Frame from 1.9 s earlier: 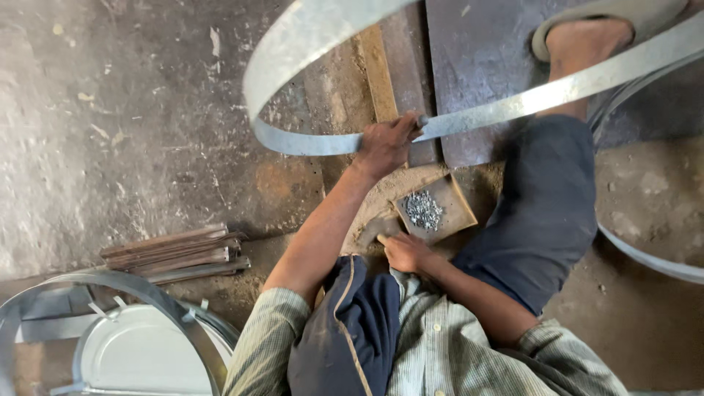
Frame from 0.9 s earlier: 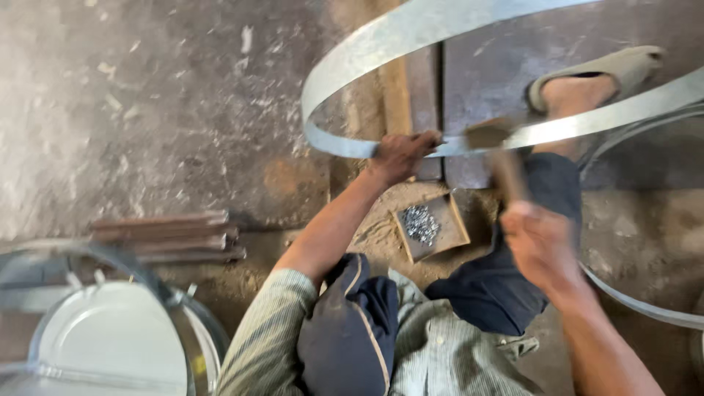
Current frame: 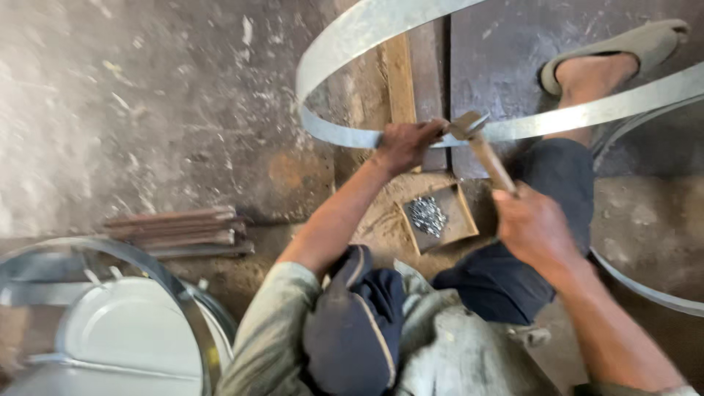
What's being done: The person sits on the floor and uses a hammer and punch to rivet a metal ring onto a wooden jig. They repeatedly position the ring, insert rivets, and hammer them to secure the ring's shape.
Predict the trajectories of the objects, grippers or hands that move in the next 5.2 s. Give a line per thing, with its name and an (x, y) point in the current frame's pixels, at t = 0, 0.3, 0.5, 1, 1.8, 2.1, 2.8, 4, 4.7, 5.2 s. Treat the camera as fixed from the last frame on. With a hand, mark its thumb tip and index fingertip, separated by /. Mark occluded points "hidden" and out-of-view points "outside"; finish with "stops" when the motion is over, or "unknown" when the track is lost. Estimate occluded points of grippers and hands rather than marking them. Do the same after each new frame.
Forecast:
large galvanized metal ring: (500, 131) (508, 128) (477, 134) (484, 134) (466, 139) (469, 135) (472, 137) (453, 142) (456, 143) (460, 139)
wooden-handled hammer: (484, 154) (490, 154) (480, 208) (398, 245) (394, 236) (420, 224) (453, 161) (410, 239) stops
short dark metal punch: (443, 128) (441, 130) (448, 131) (443, 138) (430, 138) (429, 133) hidden hidden hidden hidden
left hand: (439, 138)/(441, 130) (437, 139)/(443, 129) (435, 140)/(441, 130) (433, 144)/(439, 130) (401, 157)/(397, 144) (402, 155)/(401, 141) (402, 154)/(404, 140) (399, 155)/(405, 145) (403, 159)/(399, 142) (400, 152)/(405, 143)
right hand: (502, 202)/(506, 213) (499, 200)/(510, 220) (476, 242)/(473, 253) (441, 175)/(450, 146) (392, 252)/(412, 249) (419, 249)/(425, 257) (447, 188)/(451, 206) (395, 208)/(403, 221) (439, 215)/(438, 215) (446, 197)/(445, 198)

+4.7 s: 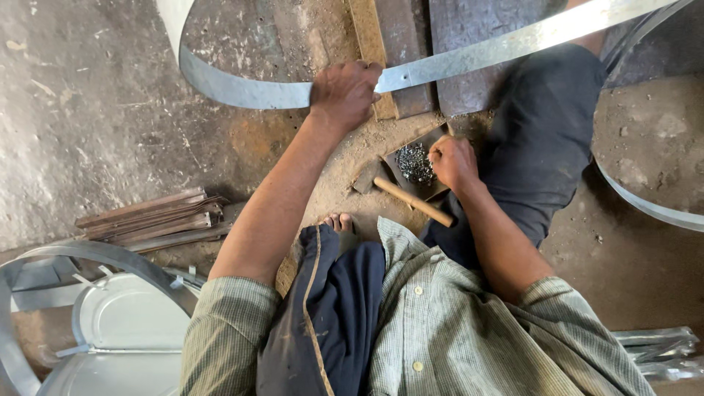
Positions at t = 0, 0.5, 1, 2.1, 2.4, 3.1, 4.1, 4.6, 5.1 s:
large galvanized metal ring: (440, 67) (444, 60) (442, 59) (427, 68) (445, 63) (456, 58) (451, 56) (441, 51) (453, 59)
wooden-handled hammer: (399, 194) (399, 194) (399, 194) (399, 194) (387, 187) (431, 98) (380, 191) (388, 201) (383, 191)
left hand: (379, 97)/(372, 77) (374, 90)/(379, 77) (372, 86)/(375, 76) (377, 87)/(378, 77) (375, 89)/(376, 79) (369, 82)/(377, 75) (379, 93)/(378, 76) (372, 77)/(367, 67) (378, 94)/(371, 82)
right hand: (432, 154)/(431, 154) (436, 135)/(434, 136) (422, 70)/(421, 71) (422, 80)/(430, 75) (395, 212)/(406, 205) (442, 131)/(451, 142) (386, 221)/(401, 221) (407, 101)/(415, 90) (397, 219)/(408, 229)

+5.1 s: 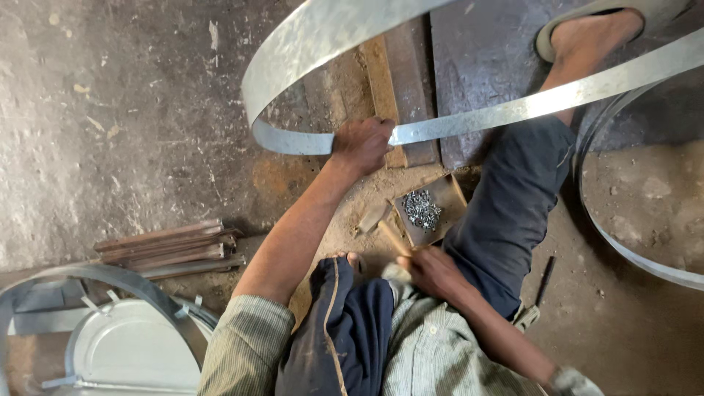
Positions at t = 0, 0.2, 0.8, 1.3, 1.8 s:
large galvanized metal ring: (456, 123) (457, 123) (473, 115) (479, 112) (472, 118)
wooden-handled hammer: (391, 235) (434, 205) (451, 160) (451, 158) (454, 167)
left hand: (390, 149)/(384, 138) (388, 144)/(389, 135) (387, 134)/(391, 129) (389, 135)/(390, 131) (388, 134)/(391, 118)
right hand: (402, 264)/(413, 275) (435, 234)/(435, 236) (462, 191)/(462, 196) (459, 188)/(460, 196) (459, 194)/(463, 212)

